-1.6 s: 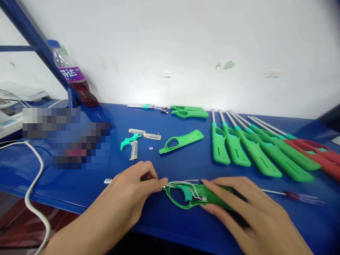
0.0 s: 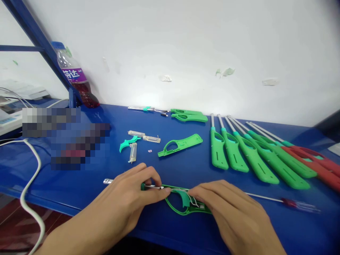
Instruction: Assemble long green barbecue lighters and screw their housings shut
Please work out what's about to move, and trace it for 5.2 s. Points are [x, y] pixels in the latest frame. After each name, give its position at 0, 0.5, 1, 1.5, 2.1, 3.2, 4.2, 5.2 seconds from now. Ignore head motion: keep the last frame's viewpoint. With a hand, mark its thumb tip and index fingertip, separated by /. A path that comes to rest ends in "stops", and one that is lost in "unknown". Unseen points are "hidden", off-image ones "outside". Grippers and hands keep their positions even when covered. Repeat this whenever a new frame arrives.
clear plastic fuel tank: [133, 153] [133, 153] [133, 153] [133, 153] [131, 152] [161, 172] [199, 192] [199, 194]
tiny white plastic clip: [150, 151] [150, 151] [150, 151] [150, 151] [150, 151] [150, 151] hidden [163, 158]
left hand: [143, 188]/[179, 195] [144, 187]/[178, 193] [142, 188]/[177, 189] [141, 188]/[175, 190] [140, 163]/[148, 155] [148, 179]/[158, 176] [146, 149]/[147, 157] [161, 161]/[168, 156]
right hand: [214, 194]/[191, 194] [213, 192]/[190, 192] [214, 198]/[189, 194] [215, 195]/[190, 193] [213, 194]/[193, 185] [203, 203]/[195, 183] [207, 195]/[196, 186] [202, 197]/[194, 188]

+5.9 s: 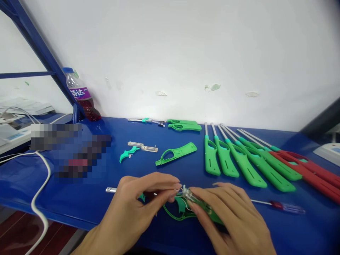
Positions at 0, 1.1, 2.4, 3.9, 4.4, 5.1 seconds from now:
clear plastic fuel tank: [197, 200] [196, 204] [197, 198] [202, 191] [202, 191] [200, 193]
tiny white plastic clip: [179, 189] [180, 193] [183, 192] [188, 186] [188, 186] [187, 189]
left hand: [175, 188]/[183, 188] [169, 191]/[172, 201] [169, 193]/[172, 210] [177, 186]/[186, 187] [177, 187]/[186, 187] [177, 187]/[186, 191]
right hand: [195, 203]/[191, 195] [194, 207]/[188, 199] [200, 202]/[194, 193] [205, 195]/[197, 185] [206, 194]/[198, 186] [204, 197]/[194, 186]

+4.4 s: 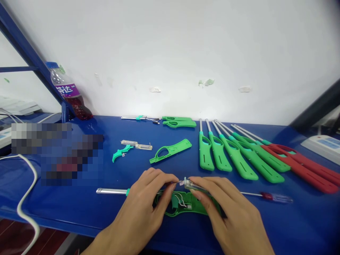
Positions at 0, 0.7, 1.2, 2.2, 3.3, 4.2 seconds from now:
clear plastic fuel tank: [195, 187] [194, 189] [192, 191] [193, 195] [189, 194] [196, 195]
left hand: [171, 184]/[180, 184] [171, 184]/[180, 188] [172, 185]/[180, 190] [172, 187]/[181, 193] stops
right hand: [200, 190]/[192, 182] [198, 193]/[188, 183] [202, 196]/[190, 186] [201, 199]/[190, 190] [210, 199]/[188, 193] [201, 199]/[192, 191]

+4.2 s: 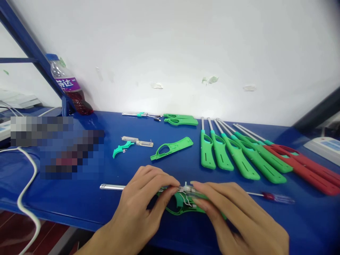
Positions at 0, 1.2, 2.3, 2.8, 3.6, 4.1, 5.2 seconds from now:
clear plastic fuel tank: [197, 193] [192, 196] [198, 193] [206, 191] [206, 197] [209, 196] [209, 197]
left hand: [172, 185]/[180, 191] [173, 187]/[181, 194] [178, 189]/[187, 189] [174, 195]/[183, 188] [172, 195]/[181, 190] [161, 191]/[179, 192] [177, 205]/[182, 196]
right hand: [202, 197]/[193, 189] [207, 202]/[195, 199] [202, 195]/[196, 191] [212, 193]/[203, 185] [210, 198]/[201, 189] [211, 196]/[203, 192] [209, 197]/[200, 192]

